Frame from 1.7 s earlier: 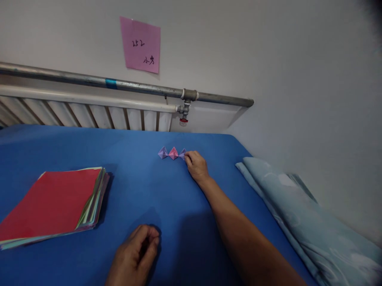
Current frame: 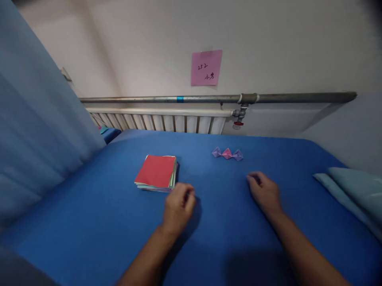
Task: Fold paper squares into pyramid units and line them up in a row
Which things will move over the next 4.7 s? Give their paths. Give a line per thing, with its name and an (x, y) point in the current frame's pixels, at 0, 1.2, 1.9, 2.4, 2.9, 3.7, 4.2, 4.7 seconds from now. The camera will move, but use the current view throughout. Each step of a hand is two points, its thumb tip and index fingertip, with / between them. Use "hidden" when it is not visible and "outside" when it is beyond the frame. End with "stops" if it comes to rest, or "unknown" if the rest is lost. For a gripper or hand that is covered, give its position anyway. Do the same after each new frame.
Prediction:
red paper square: (157, 171) (154, 165) (175, 203) (169, 228) stops
pale yellow paper square: hidden (154, 172) (154, 172) (154, 172) (155, 171) (247, 242) (247, 239) (241, 234)
left hand: (188, 191)/(191, 192) (153, 178)/(153, 181) (157, 215)/(155, 214) (158, 190)/(160, 185) (158, 187)/(160, 188) (251, 281)/(250, 280) (236, 266)/(247, 268) (206, 229)/(215, 232)
right hand: (248, 174)/(246, 176) (244, 186)/(242, 186) (243, 186)/(242, 187) (243, 186)/(241, 187) (243, 186)/(241, 187) (273, 211)/(272, 210) (268, 213)/(264, 214) (262, 236)/(258, 227)

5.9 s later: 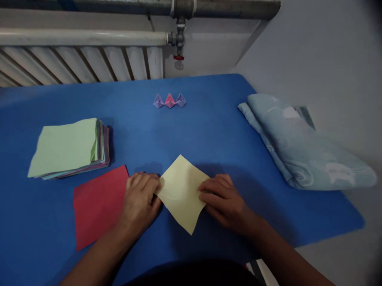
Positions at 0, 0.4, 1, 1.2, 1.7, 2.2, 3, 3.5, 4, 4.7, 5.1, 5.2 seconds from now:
pale yellow paper square: (183, 191) (188, 191) (200, 211) (200, 214) (199, 196) (198, 196) (198, 205) (201, 213) (194, 223) (193, 226) (186, 225) (187, 225)
left hand: (157, 189)/(160, 189) (162, 193)/(163, 194) (167, 205)/(175, 209) (167, 209)/(175, 211) (175, 200)/(173, 201) (173, 196)/(173, 196) (175, 203)/(183, 203) (176, 201)/(183, 199) (186, 229)/(190, 223) (187, 226)/(191, 224) (181, 224)/(185, 226) (180, 224)/(185, 226)
right hand: (206, 198)/(200, 201) (208, 192)/(201, 192) (215, 205)/(210, 199) (225, 215)/(216, 211) (219, 203)/(221, 209) (217, 198)/(220, 197) (215, 198)/(206, 187) (210, 206)/(201, 180) (200, 210)/(199, 189) (199, 211)/(199, 193) (218, 221)/(213, 210) (218, 228)/(210, 217)

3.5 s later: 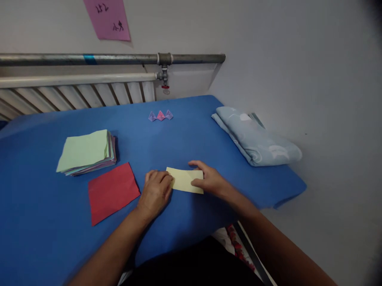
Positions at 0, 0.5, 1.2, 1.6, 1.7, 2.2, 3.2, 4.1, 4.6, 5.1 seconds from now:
pale yellow paper square: (185, 180) (179, 181) (178, 181) (175, 184) (175, 185) (170, 183) (170, 182) (176, 185) (175, 183) (183, 191)
left hand: (169, 181)/(174, 179) (177, 196)/(178, 189) (177, 193)/(179, 190) (173, 194)/(177, 196) (172, 195)/(176, 197) (173, 194)/(175, 193) (169, 190)/(168, 192) (175, 198)/(177, 193) (177, 196)/(176, 193) (174, 198)/(178, 196)
right hand: (194, 182)/(187, 165) (185, 182)/(185, 170) (185, 181)/(185, 172) (199, 188)/(196, 183) (200, 194)/(194, 187) (195, 192)/(189, 190) (193, 188)/(188, 185) (195, 194)/(190, 192) (190, 196)/(186, 192) (187, 195)/(183, 194)

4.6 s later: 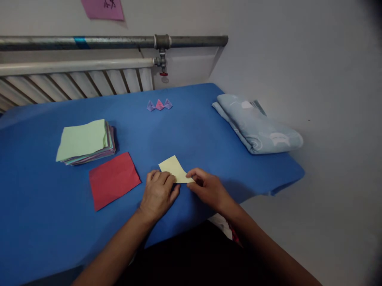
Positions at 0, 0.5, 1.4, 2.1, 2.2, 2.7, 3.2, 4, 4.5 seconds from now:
pale yellow paper square: (175, 171) (184, 178) (181, 192) (180, 189) (180, 188) (178, 184) (177, 183) stops
left hand: (178, 183)/(176, 180) (175, 184)/(178, 183) (171, 188)/(177, 188) (181, 201)/(180, 195) (182, 201)/(180, 195) (178, 196)/(180, 194) (176, 191)/(177, 194) (175, 190)/(175, 193) (170, 193)/(179, 188)
right hand: (190, 183)/(186, 179) (187, 181)/(184, 180) (172, 181)/(168, 176) (200, 193)/(189, 188) (199, 191)/(189, 187) (196, 188)/(191, 187) (195, 185)/(194, 185) (197, 182)/(197, 185) (191, 184)/(183, 182)

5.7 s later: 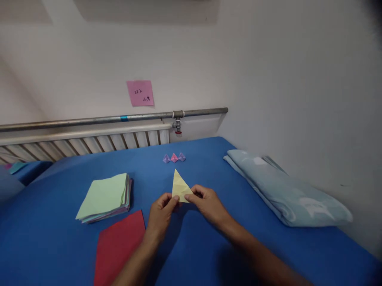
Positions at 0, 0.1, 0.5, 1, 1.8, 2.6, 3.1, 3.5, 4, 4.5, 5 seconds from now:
pale yellow paper square: (180, 188) (175, 184) (171, 197) (177, 204) (175, 205) (186, 208) (183, 202) (179, 204) (174, 209) (173, 208) (174, 205)
left hand: (180, 195)/(180, 201) (175, 190)/(176, 195) (168, 195)/(171, 201) (173, 201)/(177, 205) (172, 203)/(175, 205) (178, 202)/(178, 204) (185, 214)/(175, 193) (182, 212)/(172, 194) (171, 210)/(170, 195) (169, 205)/(169, 198) (170, 202)/(169, 199)
right hand: (186, 195)/(190, 201) (181, 190)/(185, 196) (187, 184)/(183, 189) (181, 194)/(182, 195) (178, 199)/(179, 195) (179, 206)/(179, 204) (185, 202)/(183, 204) (180, 203)/(181, 207) (176, 204)/(179, 209) (177, 203)/(174, 202) (179, 201)/(172, 200)

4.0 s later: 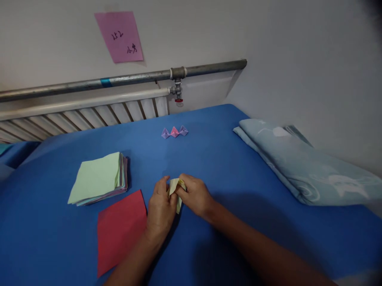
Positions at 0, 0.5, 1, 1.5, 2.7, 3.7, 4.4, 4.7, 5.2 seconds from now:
pale yellow paper square: (177, 191) (175, 190) (176, 188) (174, 191) (171, 191) (174, 192) (180, 205) stops
left hand: (173, 191)/(171, 176) (171, 187)/(169, 179) (170, 185)/(169, 181) (173, 182)/(164, 175) (166, 178)/(163, 189) (167, 180)/(165, 189) (169, 204)/(178, 203) (166, 214)/(177, 207) (174, 215)/(176, 207)
right hand: (178, 185)/(182, 190) (180, 183)/(175, 183) (182, 182)/(173, 182) (183, 187)/(173, 179) (173, 196)/(171, 194) (177, 190)/(178, 189) (185, 196)/(181, 201) (190, 197)/(182, 202) (190, 203)/(184, 198)

